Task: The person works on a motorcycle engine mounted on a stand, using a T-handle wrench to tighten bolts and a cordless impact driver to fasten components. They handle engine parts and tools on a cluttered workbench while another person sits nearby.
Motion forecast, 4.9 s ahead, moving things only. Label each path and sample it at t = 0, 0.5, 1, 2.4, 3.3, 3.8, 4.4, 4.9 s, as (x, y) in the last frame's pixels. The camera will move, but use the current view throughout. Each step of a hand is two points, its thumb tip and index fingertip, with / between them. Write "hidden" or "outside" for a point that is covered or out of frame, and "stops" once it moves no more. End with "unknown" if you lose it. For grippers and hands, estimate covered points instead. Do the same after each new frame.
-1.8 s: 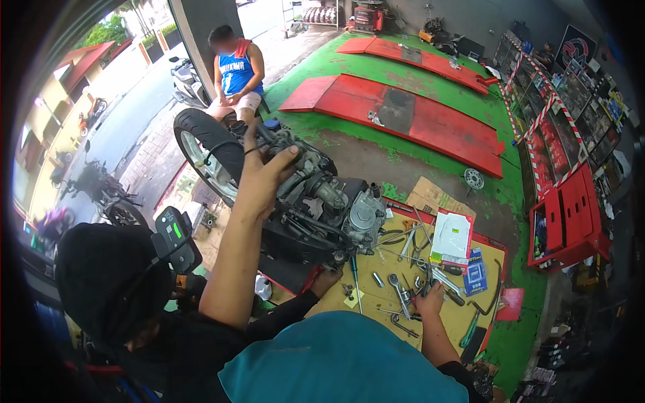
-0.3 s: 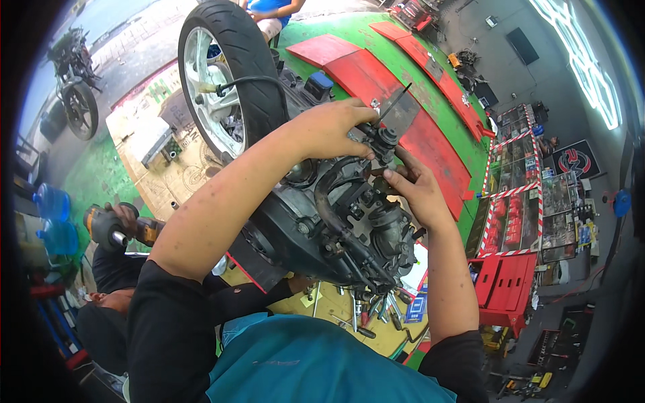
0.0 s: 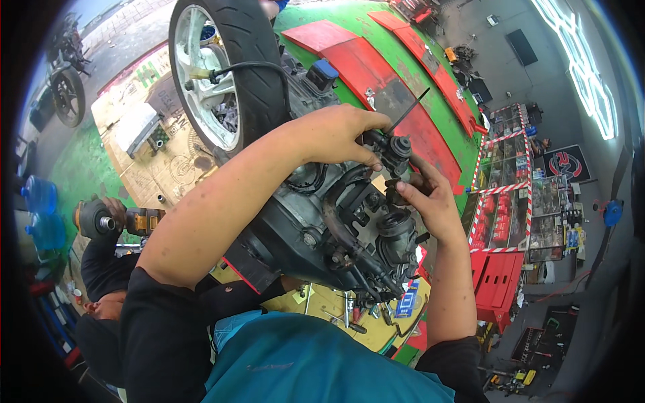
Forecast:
L-shaped metal socket wrench: (339, 332) (339, 332) (339, 332) (339, 332) (398, 278) (450, 216) (408, 187) hidden
round air valve with bracket and hose: (396, 152) (400, 147) (386, 144) hidden hidden hidden (378, 130) (378, 130)
left hand: (375, 168)/(384, 131) (380, 159)/(385, 125) (364, 159)/(380, 107) (320, 178)/(311, 143) (346, 184)/(335, 153) (399, 177)/(411, 151) (387, 185)/(395, 158) (378, 189)/(379, 171)
right hand: (398, 185)/(403, 154) (405, 191)/(411, 158) (424, 201)/(413, 179) (354, 318)/(354, 316) (361, 331)/(361, 324) (456, 237)/(455, 223) (430, 189)/(419, 184) (424, 184)/(416, 181)

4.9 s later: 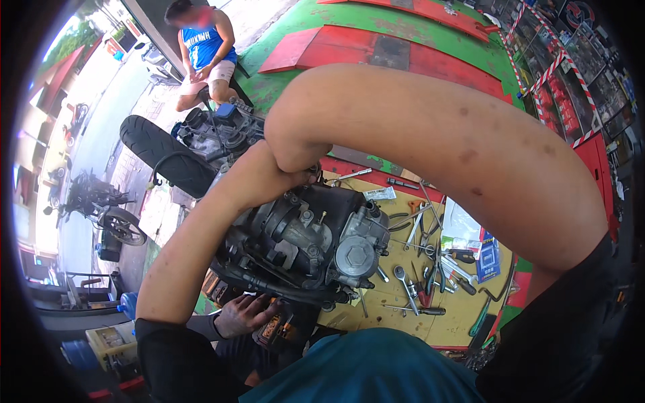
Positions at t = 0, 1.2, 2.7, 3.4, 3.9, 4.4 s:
L-shaped metal socket wrench: hidden (350, 170) (321, 155) stops
left hand: (306, 180)/(306, 160) (301, 168)/(304, 157) (318, 173)/(310, 150) (324, 182)/(305, 136) (327, 171)/(314, 132) (313, 169)/(306, 130)
right hand: (310, 156)/(323, 152) (336, 168)/(335, 164) (330, 126)/(321, 134) stops

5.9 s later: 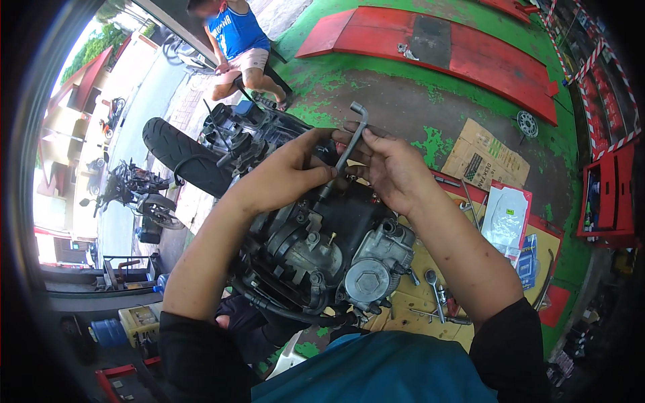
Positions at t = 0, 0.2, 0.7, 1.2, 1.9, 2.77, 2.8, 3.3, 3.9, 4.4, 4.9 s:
L-shaped metal socket wrench: (349, 149) (348, 150) (353, 150) (366, 140) (364, 138) (351, 160) (349, 160) (338, 167) stops
left hand: (347, 177)/(343, 138) (335, 174)/(330, 136) (332, 179)/(334, 143) (327, 175)/(334, 124) (255, 166)/(251, 104) (274, 187)/(294, 166) (273, 186)/(295, 166) (272, 192)/(284, 172) (292, 208)/(299, 181) (297, 211)/(300, 181) (292, 210)/(297, 187)
right hand: (365, 121)/(350, 127) (364, 121)/(347, 127) (360, 125)/(351, 129) (344, 147)/(348, 149) (341, 157)/(344, 157) (333, 181)/(328, 180) (332, 183)/(327, 181) (321, 194)/(320, 189) (327, 196)/(328, 192) (323, 201)/(323, 192) (326, 201)/(320, 192)

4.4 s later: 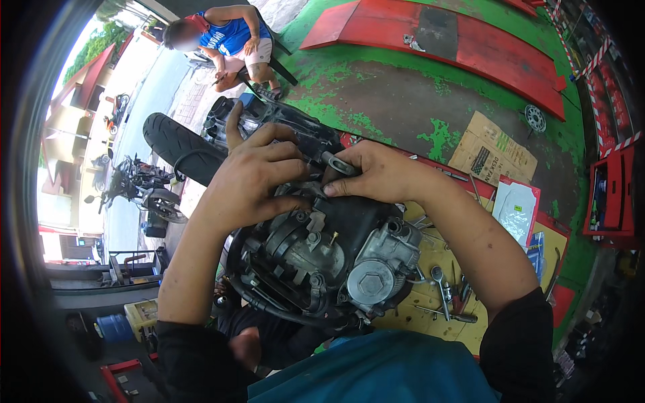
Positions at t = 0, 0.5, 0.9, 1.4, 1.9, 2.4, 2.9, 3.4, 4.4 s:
L-shaped metal socket wrench: (343, 167) (343, 165) (367, 160) (355, 149) (348, 145) (350, 153) stops
left hand: (298, 208)/(300, 177) (293, 207)/(297, 183) (294, 208)/(293, 190) (297, 209)/(292, 191) (294, 208)/(290, 190) (296, 208)/(291, 191) (302, 208)/(294, 190) (290, 206)/(296, 191) (260, 199)/(285, 149)
right hand: (325, 197)/(326, 188) (328, 197)/(322, 187) (340, 145)/(337, 142) (383, 86)/(385, 121) (358, 86)/(345, 122) (392, 103)/(346, 114) (371, 95)/(369, 125) (380, 107)/(383, 129) (383, 114)/(356, 111)

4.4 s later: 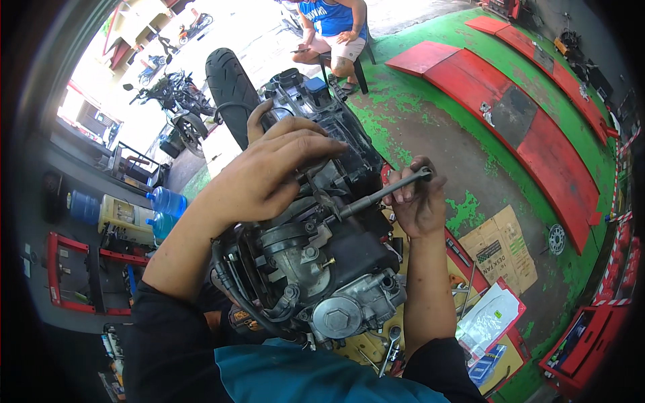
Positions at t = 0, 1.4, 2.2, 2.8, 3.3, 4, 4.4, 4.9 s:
L-shaped metal socket wrench: (385, 191) (389, 190) (394, 187) (387, 190) (401, 192) (408, 196) stops
left hand: (281, 185)/(330, 153) (296, 127)/(311, 116) (315, 157)/(312, 110) (319, 162)/(305, 118) (314, 172)/(303, 103) (310, 188)/(320, 117) (312, 188)/(302, 98) (310, 185)/(263, 85)
right hand: (434, 170)/(412, 154) (422, 164)/(416, 160) (449, 146)/(419, 123) (419, 139)/(402, 135) (437, 152)/(412, 147) (432, 166)/(427, 177) (430, 162)/(436, 190) (431, 160)/(439, 185)

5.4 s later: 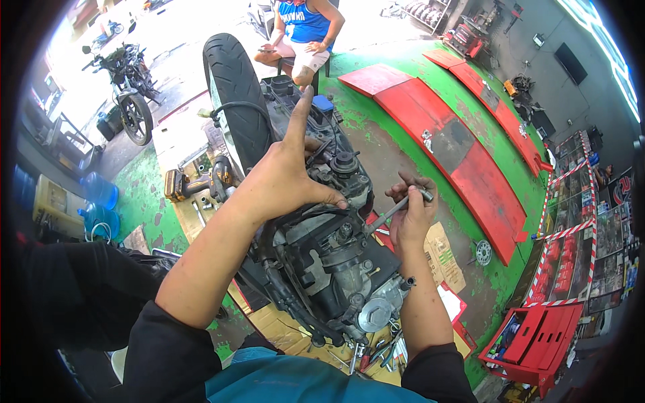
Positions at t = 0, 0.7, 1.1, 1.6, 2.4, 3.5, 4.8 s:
L-shaped metal socket wrench: (395, 209) (394, 206) (388, 209) (408, 209) (368, 225) (369, 228) (376, 231)
round air valve with bracket and hose: (345, 167) (350, 169) (337, 166) (333, 164) (326, 163) (332, 164) (347, 167)
left hand: (345, 204)/(306, 92) (346, 203)/(316, 89) (339, 206)/(312, 91) (340, 213)/(348, 117) (338, 211)/(348, 145) (340, 214)/(354, 145) (340, 214)/(355, 127)
right hand: (412, 186)/(419, 179) (419, 184)/(411, 175) (435, 183)/(410, 185) (457, 197)/(443, 194) (362, 232)/(356, 221) (369, 243)/(368, 247) (386, 246)/(377, 232)

